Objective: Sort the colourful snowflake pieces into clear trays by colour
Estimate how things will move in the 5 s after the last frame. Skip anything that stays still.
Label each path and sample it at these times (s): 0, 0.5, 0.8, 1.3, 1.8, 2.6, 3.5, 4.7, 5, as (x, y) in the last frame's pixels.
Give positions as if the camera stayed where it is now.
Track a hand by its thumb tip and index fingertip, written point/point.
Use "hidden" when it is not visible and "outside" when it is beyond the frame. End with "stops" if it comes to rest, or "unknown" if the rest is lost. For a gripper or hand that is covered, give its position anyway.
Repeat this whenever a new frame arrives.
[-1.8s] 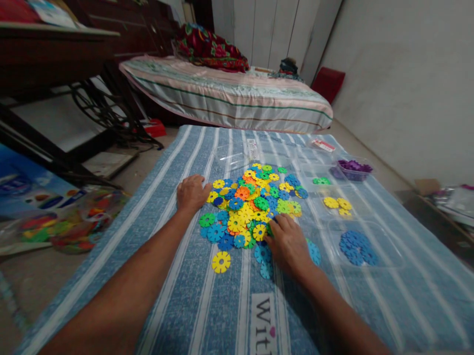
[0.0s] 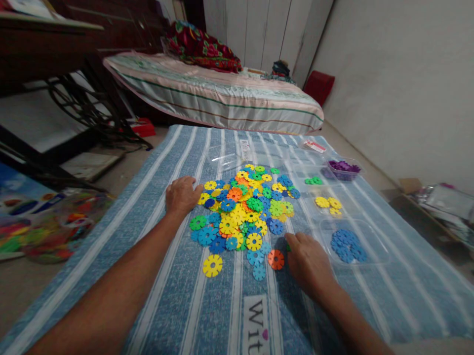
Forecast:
large yellow snowflake piece: (213, 265) (213, 265) (213, 265) (213, 265) (213, 265) (206, 268) (334, 200) stops
small green snowflake piece: (286, 241) (281, 240) (280, 241) (277, 241) (315, 174) (316, 181) hidden hidden hidden
right hand: (297, 249)/(286, 245) (285, 243)/(279, 235) (288, 247)/(282, 243) (284, 242)/(281, 245) (315, 182)/(313, 175) (209, 276)/(213, 274) (272, 234)/(270, 232) (283, 232)/(285, 237) (301, 215)/(300, 211)

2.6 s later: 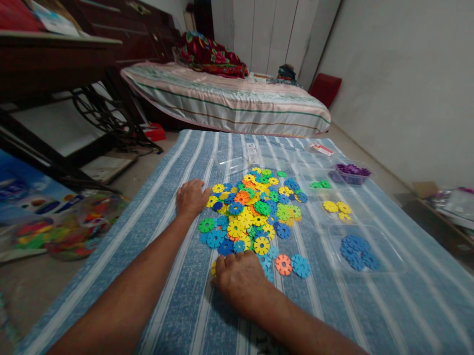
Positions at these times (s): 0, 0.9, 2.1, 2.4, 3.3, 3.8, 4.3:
large yellow snowflake piece: (215, 269) (344, 204) (344, 204) (344, 204) hidden hidden hidden
small yellow snowflake piece: hidden hidden (271, 233) (271, 233) (270, 233) (274, 230) (337, 211)
right hand: (218, 277)/(221, 276) (280, 237)/(278, 236) (291, 235)/(293, 241) (310, 219)/(308, 214) (269, 241)/(271, 233) (281, 237)/(277, 243) (294, 223)/(290, 217)

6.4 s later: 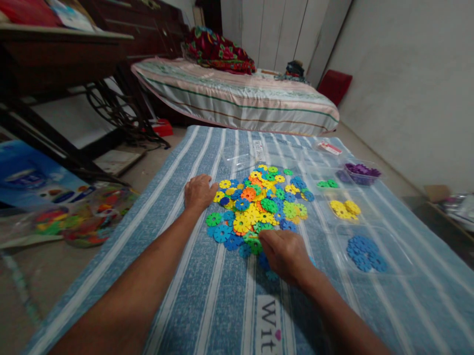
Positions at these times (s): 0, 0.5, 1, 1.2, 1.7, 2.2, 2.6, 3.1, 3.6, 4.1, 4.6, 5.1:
yellow snowflake piece: (261, 235) (345, 208) hidden hidden hidden hidden hidden hidden hidden hidden hidden hidden
small light blue snowflake piece: hidden hidden (277, 249) (277, 249) (285, 248) (287, 250) (286, 195) hidden hidden hidden hidden (282, 151)
large blue snowflake piece: (264, 260) (264, 260) (264, 260) (264, 260) (264, 260) (264, 260) (264, 260) (264, 260) (262, 262) (255, 262) stops
right hand: (265, 238)/(265, 247) (311, 214)/(307, 211) (282, 252)/(281, 251) (281, 253)/(280, 250) (287, 247)/(287, 252) (291, 251)/(291, 259) (286, 199)/(287, 203) (287, 177)/(283, 177) (275, 263)/(266, 256) (274, 261)/(273, 253) (285, 194)/(291, 198) (280, 233)/(279, 236)

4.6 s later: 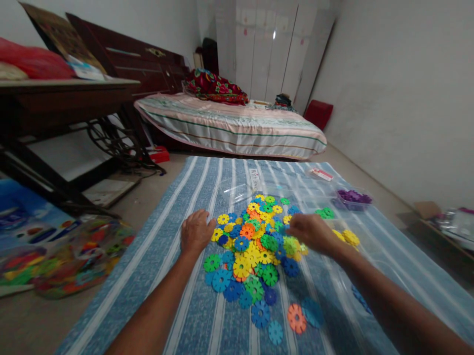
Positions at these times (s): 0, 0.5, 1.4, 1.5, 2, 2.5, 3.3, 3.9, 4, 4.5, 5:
small light blue snowflake piece: (276, 332) (276, 332) (284, 242) (290, 197) (287, 185) (287, 185) hidden hidden hidden hidden hidden
large light blue snowflake piece: (313, 313) (313, 313) (313, 313) (313, 313) (313, 313) (313, 308) (285, 187) stops
large blue snowflake piece: (260, 315) (260, 315) (260, 315) (260, 315) (260, 315) (260, 315) (260, 315) (261, 313) (260, 313) (273, 300) (358, 275)
right hand: (288, 231)/(294, 235) (286, 277)/(285, 280) (285, 244)/(285, 247) (291, 203)/(290, 203) (314, 297)/(305, 290) (320, 316)/(316, 310) (286, 228)/(286, 230) (268, 320)/(267, 312) (267, 322)/(266, 311) (280, 309)/(278, 309) (347, 275)/(348, 277)

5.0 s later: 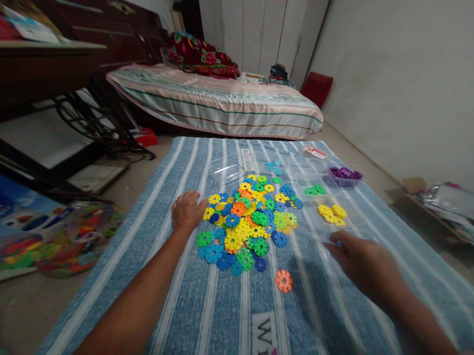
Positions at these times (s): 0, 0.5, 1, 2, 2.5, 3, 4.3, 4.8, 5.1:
large blue snowflake piece: (338, 244) (347, 252) (347, 252) hidden hidden hidden hidden hidden hidden
large green snowflake piece: (261, 247) (261, 247) (261, 247) (261, 247) (261, 247) (261, 248) (323, 185) stops
large green snowflake piece: (245, 258) (245, 258) (245, 258) (245, 258) (245, 258) (245, 258) (245, 258) (243, 258) (254, 250)
right hand: (329, 245)/(330, 246) (250, 279)/(250, 275) (242, 280)/(240, 276) (272, 243)/(270, 244) (264, 275)/(265, 269) (269, 257)/(268, 250) (274, 250)/(272, 251) (245, 271)/(249, 267) (261, 255)/(264, 263)

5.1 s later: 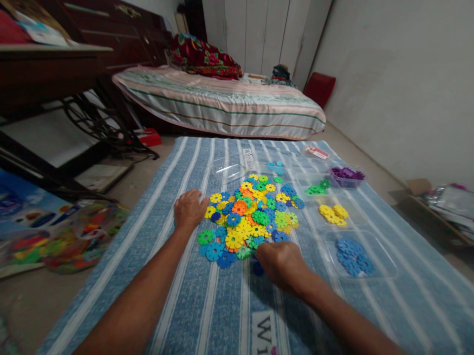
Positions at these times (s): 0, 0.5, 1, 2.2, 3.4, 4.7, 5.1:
large green snowflake piece: (255, 248) (325, 186) hidden hidden hidden hidden hidden
large blue snowflake piece: (280, 237) (280, 237) (279, 236) (350, 252) hidden hidden hidden
large orange snowflake piece: (284, 280) (284, 280) (284, 280) (282, 278) (268, 264) stops
large green snowflake piece: (261, 217) (261, 217) (261, 217) (261, 217) (259, 218) (318, 187) (318, 187)
right hand: (262, 254)/(265, 261) (300, 217)/(301, 215) (282, 242)/(285, 238) (287, 273)/(287, 273) (266, 226)/(268, 227) (288, 208)/(288, 207) (255, 224)/(258, 219)

